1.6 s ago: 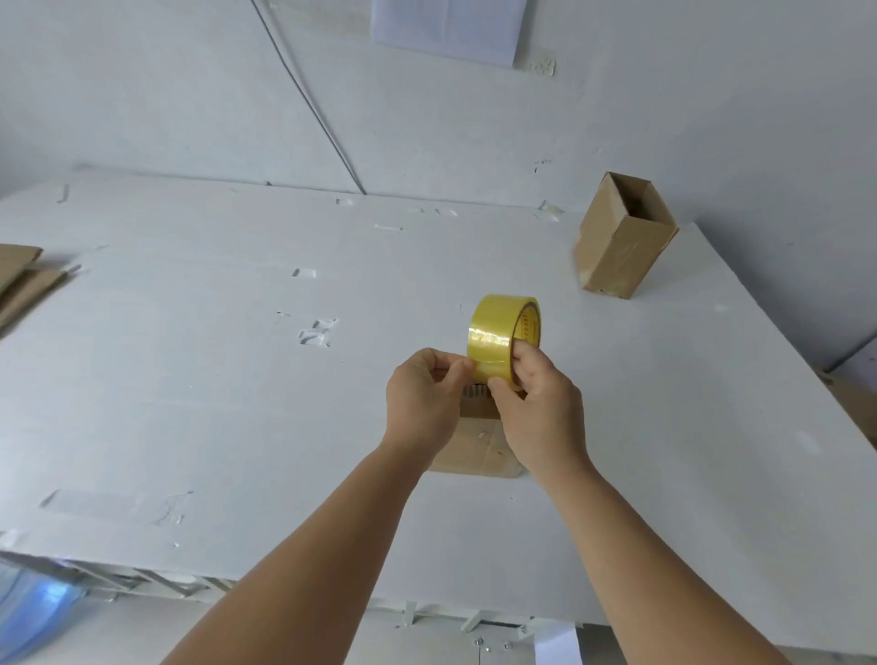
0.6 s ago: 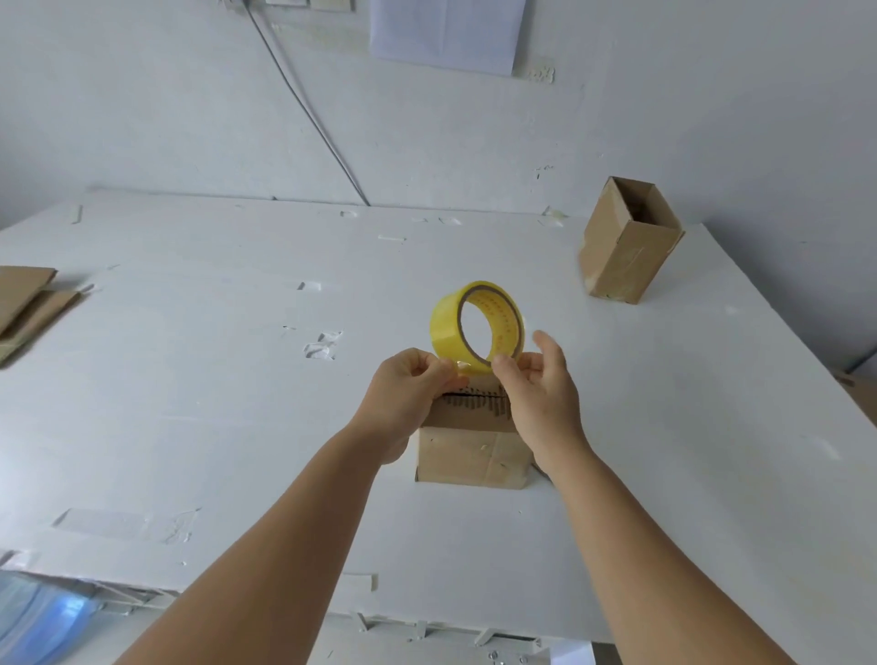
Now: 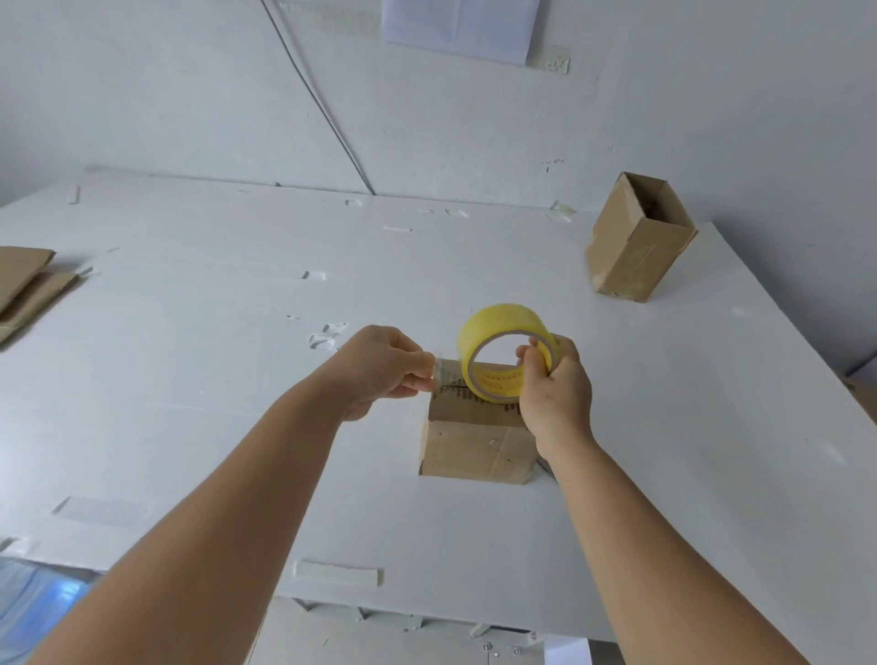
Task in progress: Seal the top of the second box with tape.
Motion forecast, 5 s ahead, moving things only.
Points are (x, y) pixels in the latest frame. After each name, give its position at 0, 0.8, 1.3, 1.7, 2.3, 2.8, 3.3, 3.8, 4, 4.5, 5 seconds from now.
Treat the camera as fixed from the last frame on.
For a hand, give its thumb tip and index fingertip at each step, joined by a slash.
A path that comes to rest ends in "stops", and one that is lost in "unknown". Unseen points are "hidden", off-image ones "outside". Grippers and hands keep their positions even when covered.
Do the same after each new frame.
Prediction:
yellow tape roll: (507, 352) (482, 358) (481, 358) (481, 358) (481, 355) (474, 349) (578, 367) (606, 400) (596, 412) (584, 410) (587, 413)
closed cardboard box with torn, striped flaps: (480, 425) (480, 425) (480, 425) (480, 425) (480, 425) (480, 419) (485, 411) (494, 408) (495, 407) (523, 405) (523, 405)
left hand: (429, 367)/(423, 366) (411, 384)/(411, 383) (423, 388)/(420, 394) (430, 394)/(425, 403) (454, 399)/(466, 376) (478, 420)/(462, 343) (479, 422)/(466, 346) (480, 423)/(469, 346) (483, 424)/(470, 346) (555, 451)/(546, 344) (571, 423)/(569, 350)
right hand: (531, 345)/(526, 340) (494, 355)/(504, 353) (491, 361)/(500, 354) (494, 356)/(501, 349) (495, 354)/(501, 351) (492, 361)/(501, 334) (583, 302)/(582, 341) (588, 357)/(598, 372) (581, 369)/(589, 384) (566, 373)/(578, 388) (603, 384)/(586, 401)

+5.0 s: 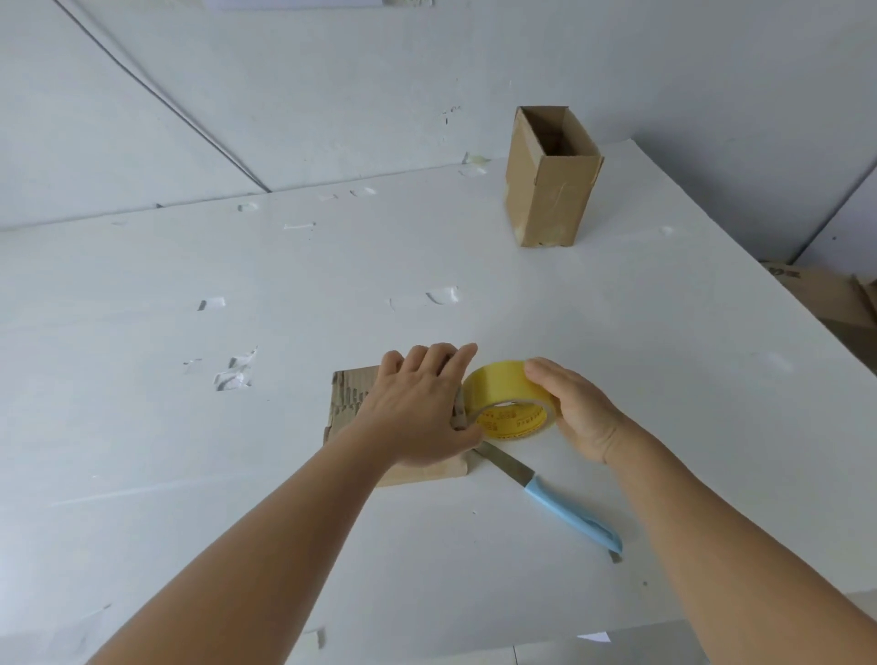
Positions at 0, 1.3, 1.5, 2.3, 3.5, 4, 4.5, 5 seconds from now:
yellow tape roll: (510, 399) (535, 391) (551, 379) (549, 371) (558, 344) (554, 350) (553, 345) (529, 291)
closed cardboard box with torn, striped flaps: (395, 424) (395, 424) (395, 424) (395, 424) (395, 424) (395, 424) (395, 424) (417, 437)
knife with light blue handle: (540, 490) (540, 490) (540, 490) (561, 470) (547, 487) (550, 472) (560, 483) (560, 483)
left hand: (492, 417)/(477, 334) (521, 390)/(531, 386) (526, 385)/(529, 381) (523, 376)/(526, 373) (527, 360)/(531, 352) (529, 362)/(532, 357) (528, 362)/(527, 353) (508, 318)/(510, 313)
right hand: (518, 364)/(508, 385) (531, 351)/(531, 362) (531, 378)/(564, 328) (554, 455)/(547, 452) (549, 470)/(513, 454) (539, 430)/(535, 415) (485, 373)/(467, 384) (483, 382)/(474, 391)

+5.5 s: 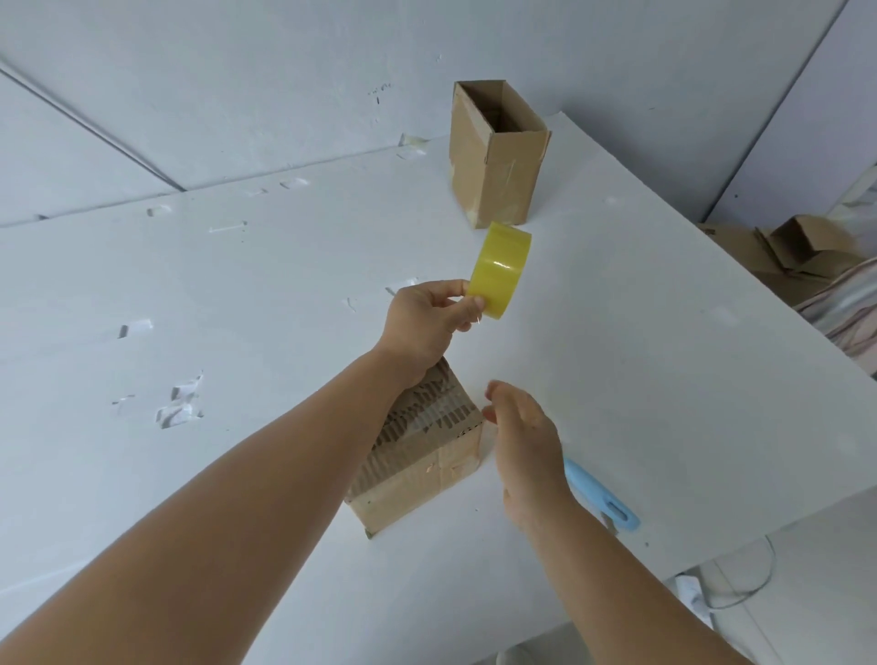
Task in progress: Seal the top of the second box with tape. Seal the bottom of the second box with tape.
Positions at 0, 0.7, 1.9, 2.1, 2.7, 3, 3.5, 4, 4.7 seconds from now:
yellow tape roll: (499, 270) (381, 254) (412, 303) (404, 302) (480, 316) (486, 336) (477, 353) (470, 372) (472, 380)
left hand: (483, 299)/(486, 294) (382, 295)/(391, 296) (364, 346)/(366, 350) (337, 340)/(351, 354) (316, 377)/(327, 394) (321, 389)/(330, 403) (315, 398)/(324, 413) (336, 400)/(344, 414) (349, 381)/(332, 372)
right hand: (494, 386)/(484, 381) (410, 362)/(398, 340) (444, 229)/(423, 246) (425, 226)/(406, 243) (452, 290)/(450, 285) (456, 310)/(453, 314) (449, 329)/(447, 331) (444, 348)/(440, 353) (442, 356)/(440, 358)

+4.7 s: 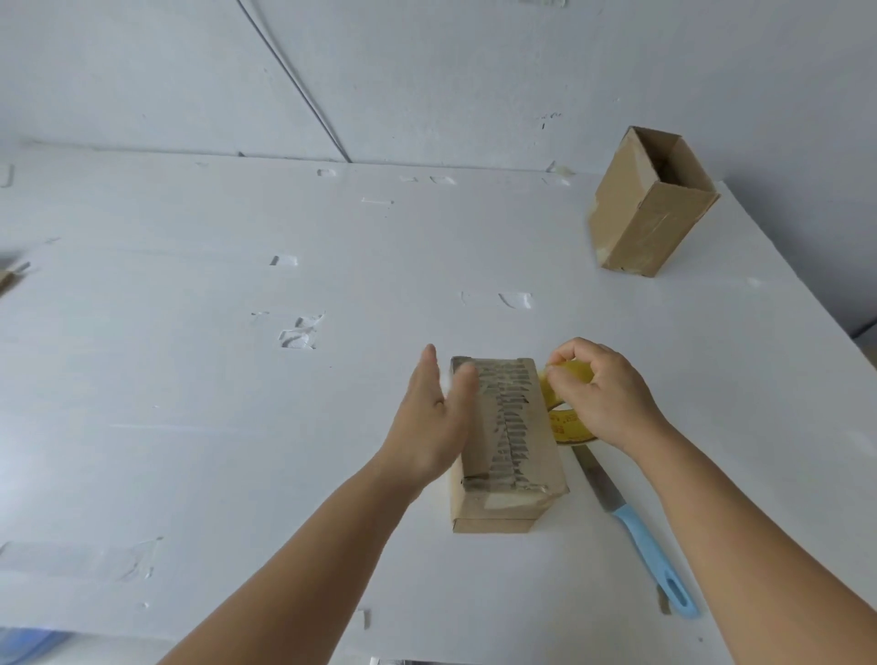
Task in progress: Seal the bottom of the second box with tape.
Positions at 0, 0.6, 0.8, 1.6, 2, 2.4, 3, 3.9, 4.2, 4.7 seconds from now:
yellow tape roll: (571, 402) (568, 407) (570, 407) (582, 409) (591, 410) (605, 408) (626, 388) (626, 367) (619, 364) (619, 367)
knife with light blue handle: (628, 517) (628, 517) (628, 517) (628, 517) (628, 517) (628, 517) (628, 517) (677, 486) (700, 487) (679, 468)
left hand: (469, 359)/(447, 349) (534, 380)/(522, 314) (551, 358)/(547, 362) (542, 367)/(548, 355) (546, 381)/(559, 363) (586, 406)/(596, 409) (587, 394)/(594, 389) (596, 378)/(598, 368) (591, 374)/(590, 362) (589, 378)/(590, 366)
right hand: (549, 370)/(546, 371) (546, 366)/(543, 367) (551, 364)/(544, 365) (569, 372)/(571, 375) (607, 369)/(592, 384) (623, 365)/(614, 355) (599, 466)/(663, 428) (664, 457)/(637, 409) (687, 442)/(650, 421) (646, 433)/(614, 410)

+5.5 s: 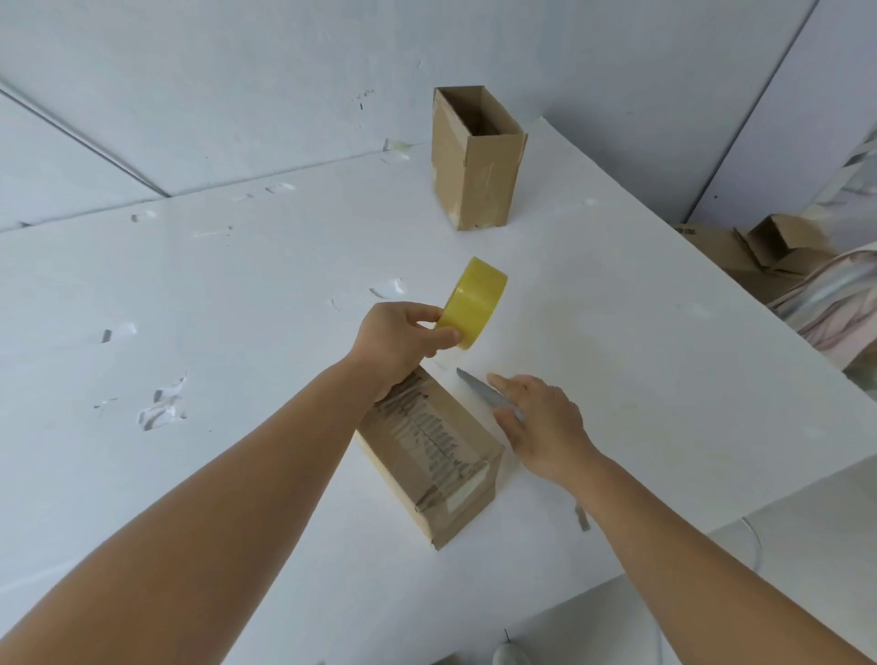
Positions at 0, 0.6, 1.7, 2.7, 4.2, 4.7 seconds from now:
yellow tape roll: (471, 302) (468, 301) (233, 363) (290, 274) (444, 316) (493, 353)
closed cardboard box with torn, striped flaps: (433, 455) (433, 455) (433, 455) (387, 400) (381, 414) (381, 414)
left hand: (460, 329)/(455, 317) (460, 321)/(450, 316) (262, 397)/(260, 386) (317, 310)/(319, 303) (379, 362)/(376, 377) (321, 390)/(321, 407)
right hand: (497, 401)/(488, 370) (429, 361)/(429, 389) (414, 368)/(386, 358) (388, 307)/(364, 342) (476, 245)/(458, 265) (462, 308)/(478, 323)

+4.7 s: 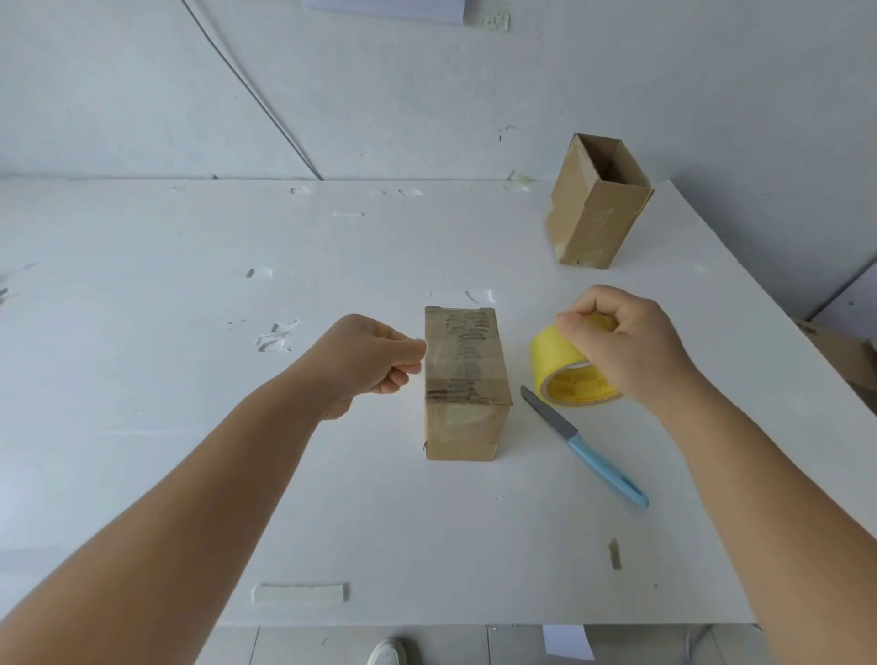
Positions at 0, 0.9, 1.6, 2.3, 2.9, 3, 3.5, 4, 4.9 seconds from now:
yellow tape roll: (575, 361) (564, 398) (534, 413) (535, 417) (537, 414) (535, 415) (546, 404) (552, 387) (578, 362)
left hand: (420, 349)/(416, 362) (409, 372)/(406, 386) (422, 404)/(407, 408) (481, 415)/(467, 373) (526, 400)/(524, 372) (524, 397)/(516, 382) (521, 358)/(543, 359) (526, 386)/(546, 369) (539, 375)/(553, 375)
right hand: (559, 314)/(570, 330) (538, 365)/(550, 372) (509, 381)/(519, 387) (512, 380)/(522, 388) (541, 376)/(537, 385) (555, 377)/(544, 386) (534, 367)/(551, 386) (532, 362)/(560, 369) (592, 458)/(569, 426)

